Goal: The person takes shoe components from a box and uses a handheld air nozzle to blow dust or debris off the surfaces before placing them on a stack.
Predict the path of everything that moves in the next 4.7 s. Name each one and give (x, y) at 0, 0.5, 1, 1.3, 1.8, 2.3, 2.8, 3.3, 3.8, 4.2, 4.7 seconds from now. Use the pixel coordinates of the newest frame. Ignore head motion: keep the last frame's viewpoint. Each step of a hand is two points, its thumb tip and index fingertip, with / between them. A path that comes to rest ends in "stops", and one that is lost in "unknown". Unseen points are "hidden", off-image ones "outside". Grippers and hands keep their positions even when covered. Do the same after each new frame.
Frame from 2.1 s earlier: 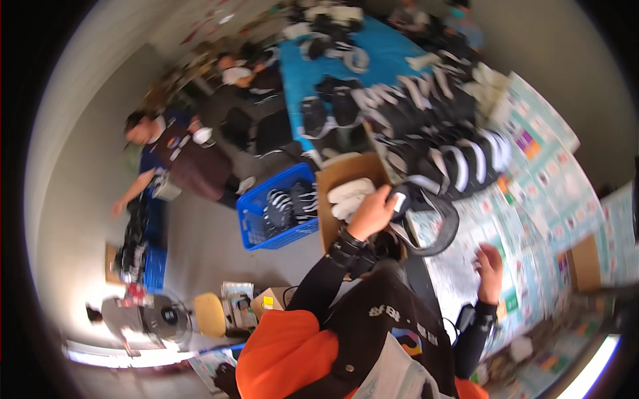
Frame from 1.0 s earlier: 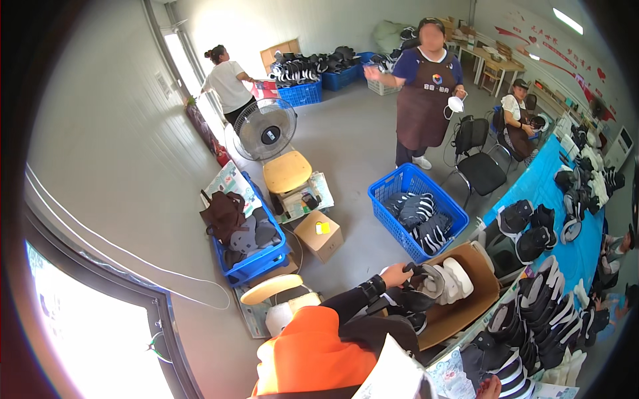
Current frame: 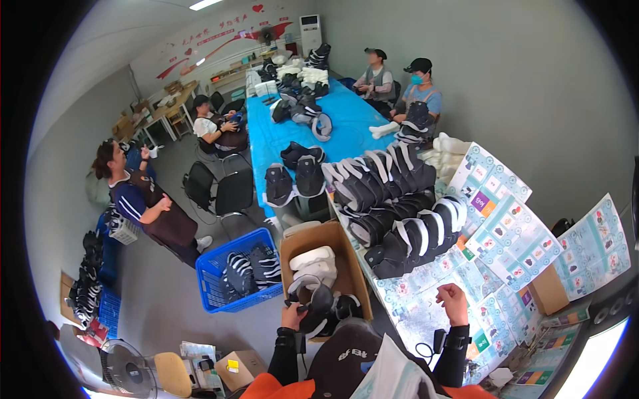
black shoe upper with grey lining: (312, 302) (317, 297) (309, 293) (311, 292) (316, 290) (296, 215) (309, 195) (309, 195) hidden hidden hidden
left hand: (298, 302)/(298, 302) (302, 295)/(303, 296) (296, 293)/(298, 294) (298, 289)/(299, 291) (302, 284)/(304, 284) (276, 195)/(278, 192) (377, 247)/(387, 243) (383, 320)/(386, 317) (386, 311)/(388, 314) (399, 309)/(400, 311) (416, 332)/(417, 327)
right hand: (440, 290)/(439, 291) (461, 304)/(460, 305) (458, 305)/(456, 307) (457, 305)/(456, 306) (454, 306)/(453, 307) (452, 311)/(452, 313) (457, 328)/(455, 330) (457, 330)/(456, 332) (456, 335)/(457, 336) (462, 365)/(460, 367) (482, 385)/(481, 385)

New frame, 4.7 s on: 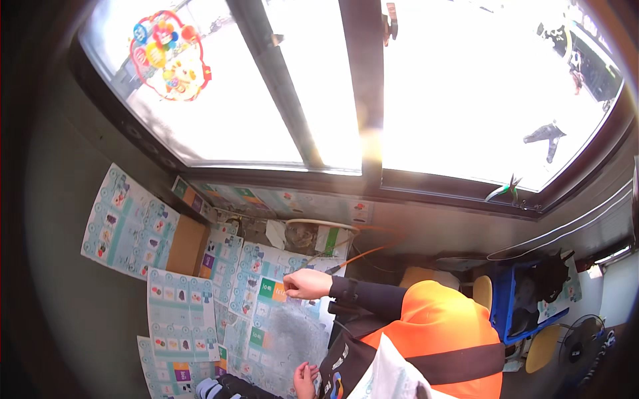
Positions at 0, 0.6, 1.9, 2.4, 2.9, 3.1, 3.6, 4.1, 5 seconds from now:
left hand: (309, 367)/(306, 363) (304, 305)/(304, 305) (310, 288)/(311, 285) stops
right hand: (290, 293)/(291, 290) (306, 241)/(307, 240) (314, 213)/(314, 213) (333, 193)/(332, 156) (338, 191)/(331, 153) (339, 192)/(331, 154) (340, 191)/(331, 154) (339, 194)/(329, 154) (336, 198)/(329, 154)

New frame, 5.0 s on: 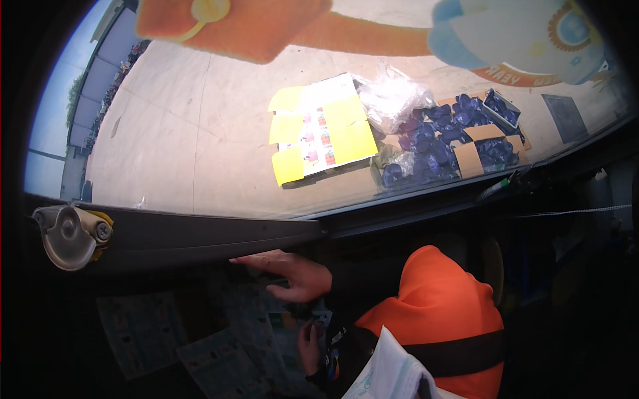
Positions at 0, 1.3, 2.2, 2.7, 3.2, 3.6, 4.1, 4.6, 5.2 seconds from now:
right hand: (276, 288)/(238, 256) (277, 289)/(241, 253) (277, 289)/(243, 254) (275, 289)/(245, 254) (272, 290)/(247, 255) (275, 288)/(242, 255) (277, 290)/(244, 272) stops

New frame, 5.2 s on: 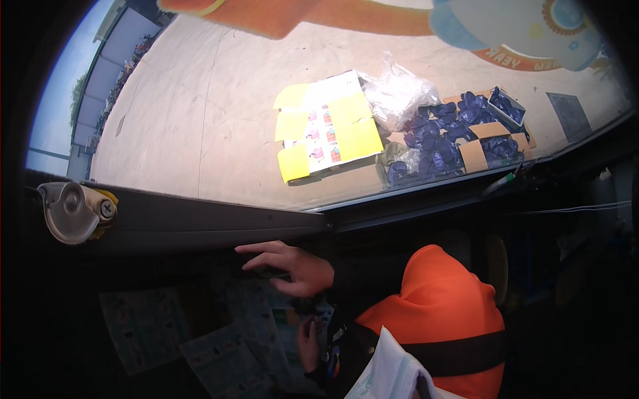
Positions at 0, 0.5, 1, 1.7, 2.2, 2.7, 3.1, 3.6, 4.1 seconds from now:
left hand: (312, 324)/(313, 317) (313, 321)/(314, 315) (313, 319)/(314, 313) (318, 312)/(316, 305) (314, 303)/(310, 297) (316, 311)/(310, 305) (320, 317)/(320, 312) (322, 322)/(323, 316) (323, 326)/(323, 320)

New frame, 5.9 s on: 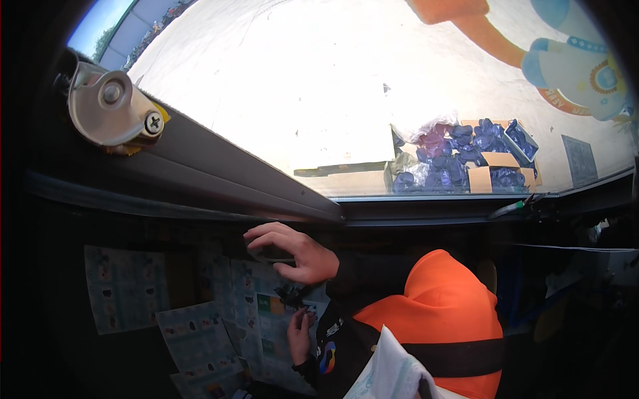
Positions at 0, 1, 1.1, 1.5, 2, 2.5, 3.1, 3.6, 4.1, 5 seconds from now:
left hand: (306, 316)/(307, 310) (317, 341)/(315, 335) (320, 347)/(317, 341) (327, 365)/(324, 360) (336, 386)/(333, 384) outside outside/(330, 397) outside outside outside
right hand: (284, 266)/(255, 247) (268, 311)/(241, 304) (265, 319)/(237, 314) (260, 343)/(236, 344) (251, 375)/(231, 373) (259, 390)/(247, 393) outside outside outside (302, 383)/(298, 377)

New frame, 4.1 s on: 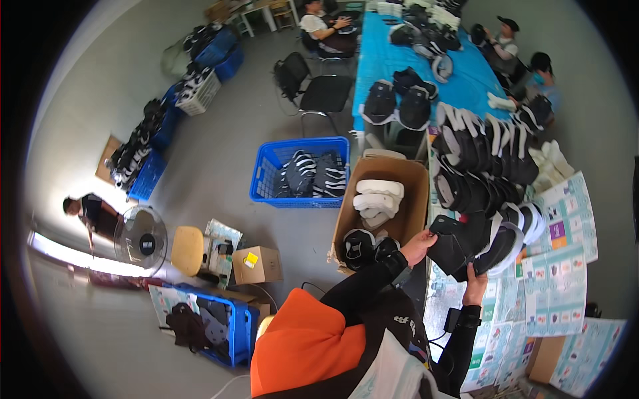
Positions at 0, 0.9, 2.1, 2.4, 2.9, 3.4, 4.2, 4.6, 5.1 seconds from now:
black shoe upper with white lining: (457, 244) (340, 243) (392, 258) (390, 261) (380, 280) (453, 337) outside outside outside
left hand: (434, 233)/(440, 231) (322, 238)/(323, 238) (404, 212)/(398, 206) (406, 225)/(400, 207) (384, 259)/(387, 245) (433, 246)/(432, 239) (499, 378)/(501, 371) (486, 379)/(489, 374) (483, 382)/(486, 378)
right hand: (471, 264)/(472, 260) (463, 233)/(465, 234) (418, 267)/(407, 244) (434, 251)/(427, 225) (430, 254)/(427, 235) (457, 300)/(468, 294) outside outside outside

